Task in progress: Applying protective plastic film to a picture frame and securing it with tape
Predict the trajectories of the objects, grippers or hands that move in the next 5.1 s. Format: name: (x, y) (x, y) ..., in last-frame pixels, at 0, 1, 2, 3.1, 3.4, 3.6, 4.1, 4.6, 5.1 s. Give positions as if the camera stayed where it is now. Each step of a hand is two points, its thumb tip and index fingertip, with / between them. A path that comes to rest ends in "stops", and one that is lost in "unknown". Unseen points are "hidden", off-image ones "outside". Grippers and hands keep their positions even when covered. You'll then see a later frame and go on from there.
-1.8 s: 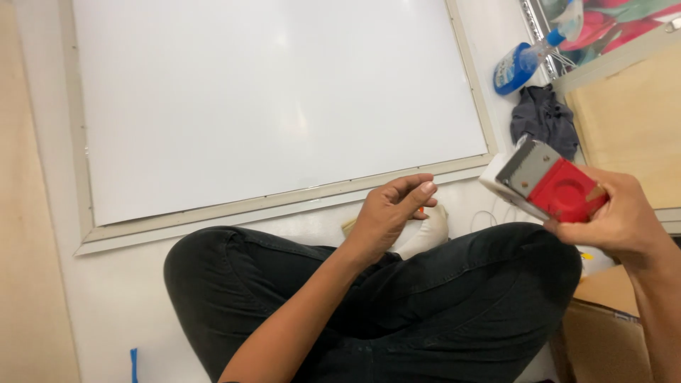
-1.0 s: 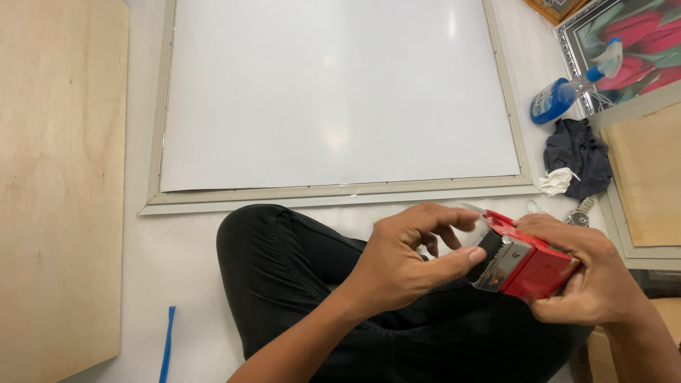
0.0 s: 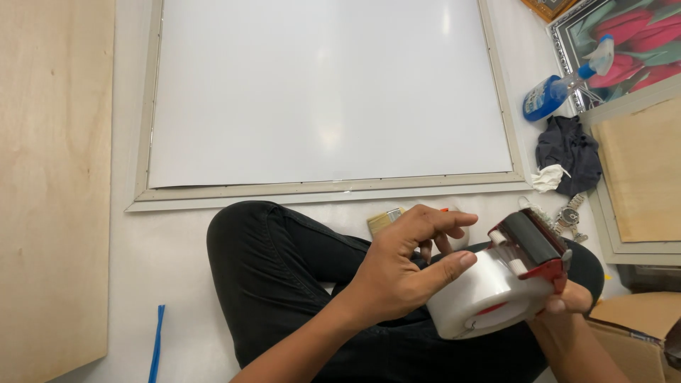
red tape dispenser with clear tape roll: (500, 277) (463, 294) (461, 259) (446, 267) (439, 266) (436, 268) (437, 270) (434, 275) (432, 268)
left hand: (467, 261)/(474, 224) (435, 220)/(435, 217) (441, 258)/(439, 236) (414, 252)/(421, 250) (402, 241)/(407, 249) (415, 258)/(405, 247) (403, 244)/(400, 255) (402, 239)/(401, 229) (420, 265)/(427, 252)
right hand: (545, 298)/(513, 266) (519, 301)/(471, 266) (453, 304)/(446, 263) (451, 315)/(444, 259) (452, 315)/(445, 257) (448, 314)/(441, 249) (450, 315)/(441, 254) (446, 312)/(440, 249) (435, 302)/(438, 250)

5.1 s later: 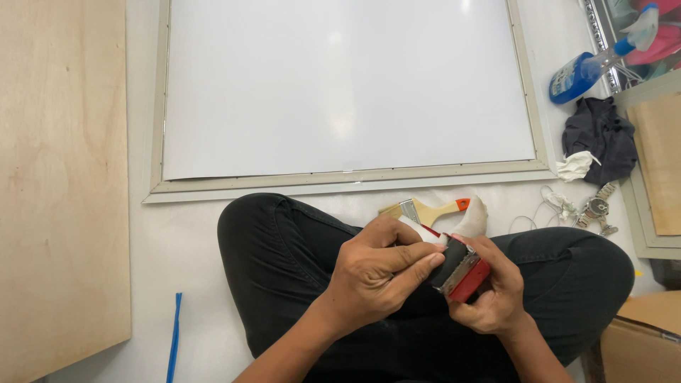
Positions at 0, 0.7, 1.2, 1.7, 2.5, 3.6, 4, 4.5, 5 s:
red tape dispenser with clear tape roll: (447, 261) (444, 262) (439, 239) (451, 257) (532, 195) hidden hidden (337, 219) hidden
small piece of clear tape: hidden hidden hidden hidden (439, 196) (395, 191) (311, 175) (200, 182) (121, 219)
left hand: (434, 258)/(441, 245) (431, 260)/(439, 247) (433, 235)/(437, 225) (432, 236)/(434, 221) (440, 245)/(446, 198) (399, 234)/(405, 196) (310, 209)/(310, 179) (195, 198)/(202, 196) (152, 213)/(133, 220)
right hand: (449, 295)/(454, 242) (445, 296)/(445, 239) (435, 280)/(456, 227) (447, 291)/(457, 228) (552, 220)/(545, 168) (406, 194)/(406, 197) (320, 158)/(315, 161) (213, 176)/(213, 172) (191, 184)/(176, 174)

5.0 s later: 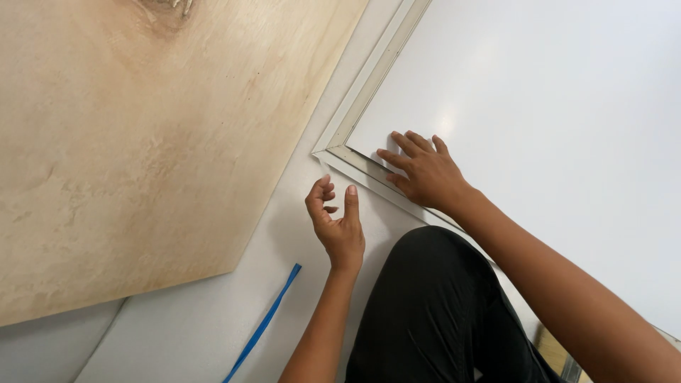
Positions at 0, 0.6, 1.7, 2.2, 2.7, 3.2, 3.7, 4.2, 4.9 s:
small piece of clear tape: (325, 169) (339, 147) (354, 153) (377, 160) (383, 166) (384, 162) (393, 164) (402, 167) (404, 183)
left hand: (355, 186)/(331, 177) (365, 160)/(342, 152) (370, 165)/(350, 156) (368, 179)/(370, 165) (365, 175)/(375, 167) (371, 170)/(370, 168) (392, 172)/(390, 172) (396, 173)/(395, 174) (410, 194)/(396, 194)
right hand: (393, 176)/(383, 154) (394, 168)/(382, 150) (401, 163)/(387, 145) (417, 165)/(390, 135) (405, 155)/(393, 132) (412, 165)/(395, 149) (403, 167)/(401, 164) (416, 173)/(412, 169) (414, 185)/(410, 172)

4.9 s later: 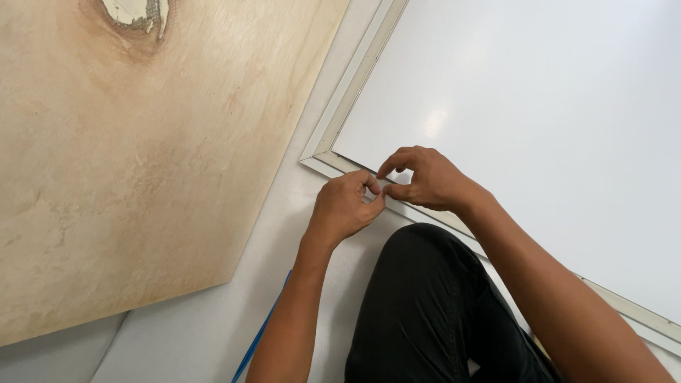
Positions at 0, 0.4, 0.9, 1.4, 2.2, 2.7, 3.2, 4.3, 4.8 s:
small piece of clear tape: (380, 187) (381, 194) (388, 174) (358, 173) (357, 166) (363, 168) (361, 168) (357, 171) (354, 173)
left hand: (386, 197)/(372, 199) (382, 205)/(371, 200) (384, 184)/(382, 172) (354, 182)/(354, 183) (354, 174)/(351, 176) (362, 175)/(359, 177) (358, 177)/(355, 178) (353, 176)/(350, 187) (331, 192)/(332, 194)
right hand: (389, 189)/(385, 176) (390, 192)/(390, 193) (399, 161)/(399, 160) (393, 167)/(380, 151) (397, 165)/(370, 148) (400, 162)/(371, 145) (382, 161)/(373, 143) (362, 163)/(365, 143) (359, 162)/(365, 144)

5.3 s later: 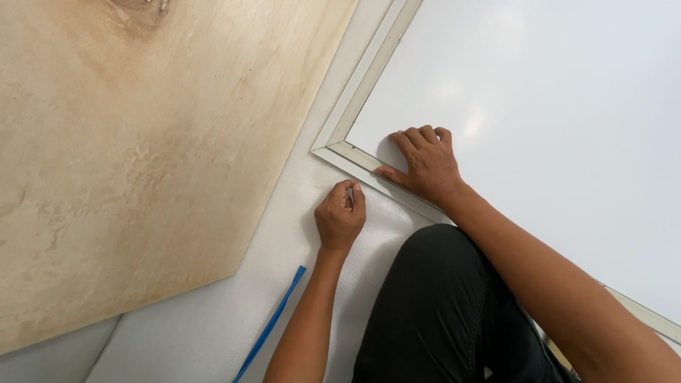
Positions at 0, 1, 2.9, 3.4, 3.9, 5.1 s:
left hand: (353, 185)/(355, 187) (417, 180)/(409, 183) (516, 251)/(528, 208) (510, 221)/(479, 167) (467, 163)/(409, 134) (549, 197)/(536, 165)
right hand: (376, 169)/(390, 139) outside outside unknown

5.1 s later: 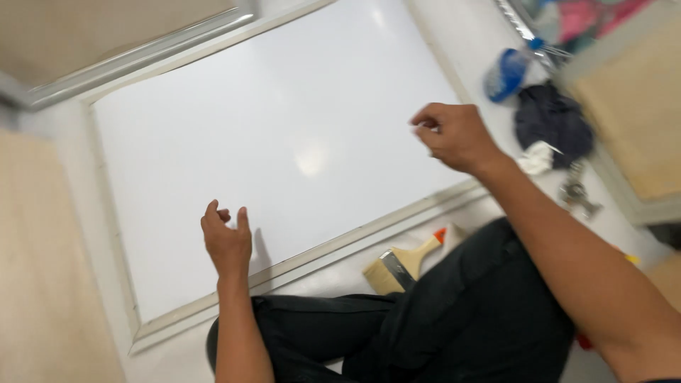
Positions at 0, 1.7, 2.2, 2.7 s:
clear plastic film: hidden hidden outside (675, 266)
left hand: (241, 212)/(217, 207) (659, 289)/(664, 248) outside (505, 30)/(495, 72)

